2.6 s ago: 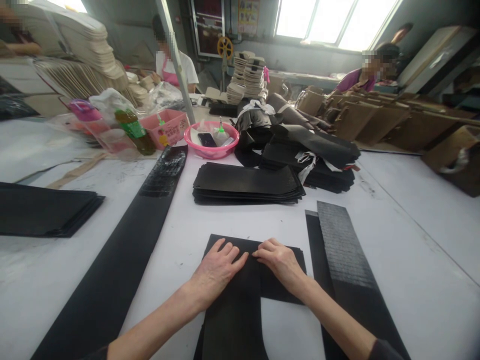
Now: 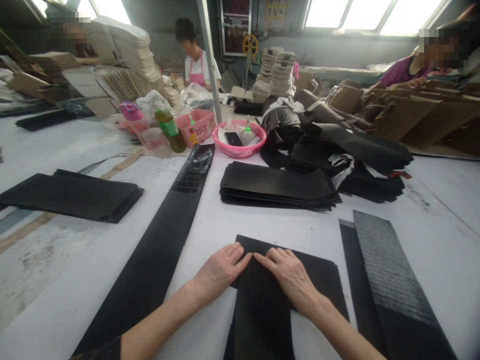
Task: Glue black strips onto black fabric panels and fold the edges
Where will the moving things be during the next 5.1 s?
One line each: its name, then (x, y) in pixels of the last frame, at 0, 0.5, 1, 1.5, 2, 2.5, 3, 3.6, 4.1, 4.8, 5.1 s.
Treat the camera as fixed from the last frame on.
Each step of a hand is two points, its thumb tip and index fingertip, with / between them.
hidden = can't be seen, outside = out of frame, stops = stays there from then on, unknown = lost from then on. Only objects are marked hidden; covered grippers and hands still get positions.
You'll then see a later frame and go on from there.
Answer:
black strip with glued end: (263, 307) (263, 308) (264, 314) (261, 323) (262, 345) outside outside outside outside outside outside
left hand: (241, 261)/(252, 254) (240, 262)/(250, 255) (236, 262)/(246, 254) (248, 266)/(250, 254) (254, 281)/(252, 279) (251, 291)/(249, 287) (256, 298)/(258, 287) (262, 304)/(263, 294) (262, 303)/(264, 293) (260, 306)/(256, 308) (255, 309)/(250, 309)
right hand: (268, 266)/(256, 256) (270, 267)/(259, 257) (284, 268)/(285, 264) (268, 270)/(272, 266) (274, 277)/(271, 268) (263, 281)/(256, 279) (263, 295)/(253, 289) (267, 293)/(262, 296) (264, 299)/(257, 294) (266, 296)/(261, 292) (276, 304)/(265, 288)

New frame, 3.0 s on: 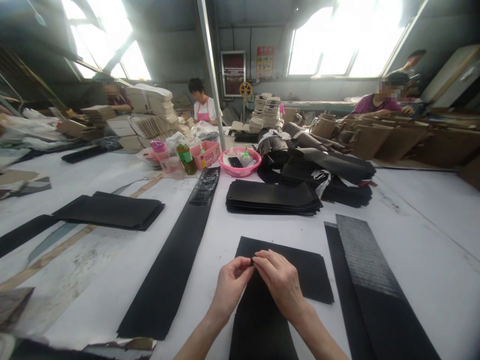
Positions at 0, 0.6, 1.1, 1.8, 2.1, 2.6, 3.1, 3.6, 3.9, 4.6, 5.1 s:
black strip with glued end: (259, 316) (261, 319) (261, 321) (260, 324) (262, 325) (263, 327) (263, 328) (265, 330) (267, 333) (267, 333) (263, 325)
left hand: (256, 266)/(257, 262) (260, 271)/(261, 267) (260, 270)/(262, 267) (259, 275)/(257, 280) (256, 276)/(253, 280) (258, 278)/(256, 285) (265, 280)/(259, 273) (262, 274)/(262, 275) (267, 278)/(267, 285) (264, 277)/(262, 286) (256, 267)/(255, 274)
right hand: (261, 265)/(254, 262) (263, 264)/(260, 267) (262, 270)/(257, 267) (263, 269)/(260, 268) (269, 270)/(262, 262) (264, 271)/(263, 275) (266, 270)/(269, 281) (271, 276)/(273, 286) (272, 278)/(274, 289) (290, 287)/(288, 294) (300, 272)/(292, 272)

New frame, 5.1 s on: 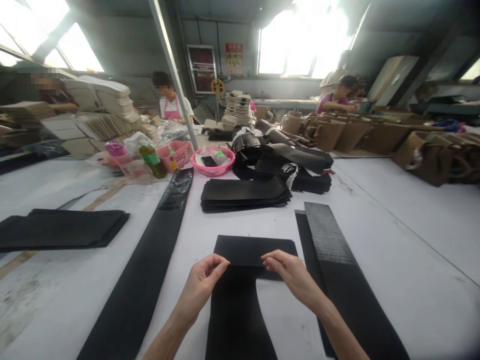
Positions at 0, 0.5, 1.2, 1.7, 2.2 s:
black strip with glued end: (236, 314) (236, 316) (228, 315) (233, 307) (250, 286)
left hand: (227, 261)/(228, 268) (226, 262)/(228, 267) (230, 264)/(231, 271) (225, 273)/(230, 277) (195, 262)/(187, 274)
right hand: (270, 257)/(263, 260) (258, 266)/(259, 274) (268, 256)/(264, 254) (246, 272)/(239, 280) (267, 259)/(257, 257)

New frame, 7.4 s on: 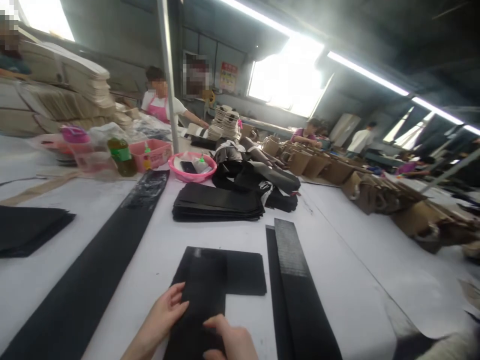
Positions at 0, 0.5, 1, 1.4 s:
black strip with glued end: (203, 300) (206, 297) (213, 292) (213, 292)
black strip with wide glue coating: (297, 282) (297, 282) (305, 290) (307, 289)
left hand: (193, 296)/(191, 282) (184, 304)/(181, 287) (198, 298)/(198, 283) (289, 325)/(300, 319)

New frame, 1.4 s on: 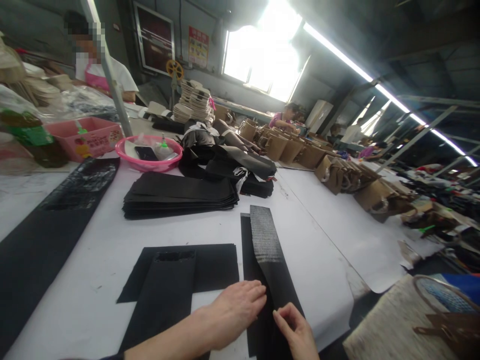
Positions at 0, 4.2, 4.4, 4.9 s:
plain black strip: hidden (173, 300) (162, 304) (165, 298)
black strip with wide glue coating: (275, 275) (264, 243) stops
right hand: (275, 310)/(280, 322) (181, 273)/(178, 269) (177, 278)/(178, 276) (189, 268)/(193, 280)

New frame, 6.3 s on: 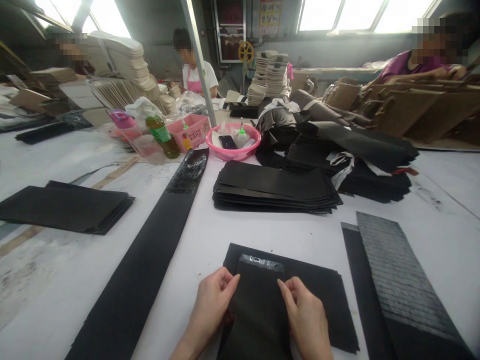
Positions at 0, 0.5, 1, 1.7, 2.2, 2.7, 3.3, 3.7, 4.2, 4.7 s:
plain black strip: (258, 314) (256, 313) (257, 314) (255, 319) (253, 317) (251, 329) (252, 325) (251, 326) (249, 329) (250, 330)
left hand: (240, 273)/(232, 290) (240, 275)/(232, 293) (240, 274)/(232, 291) (236, 274)/(231, 282) (249, 282)/(255, 275) (247, 280)/(255, 275) (247, 268)/(251, 265) (250, 268)/(256, 262) (254, 269)/(259, 265) (255, 272)/(259, 270)
right hand: (279, 281)/(284, 299) (280, 280)/(285, 299) (279, 279)/(285, 298) (284, 281)/(290, 290) (281, 278)/(286, 285) (281, 278)/(281, 279) (271, 268)/(269, 263) (271, 269)/(267, 261) (269, 270)/(266, 271) (269, 271)/(265, 271)

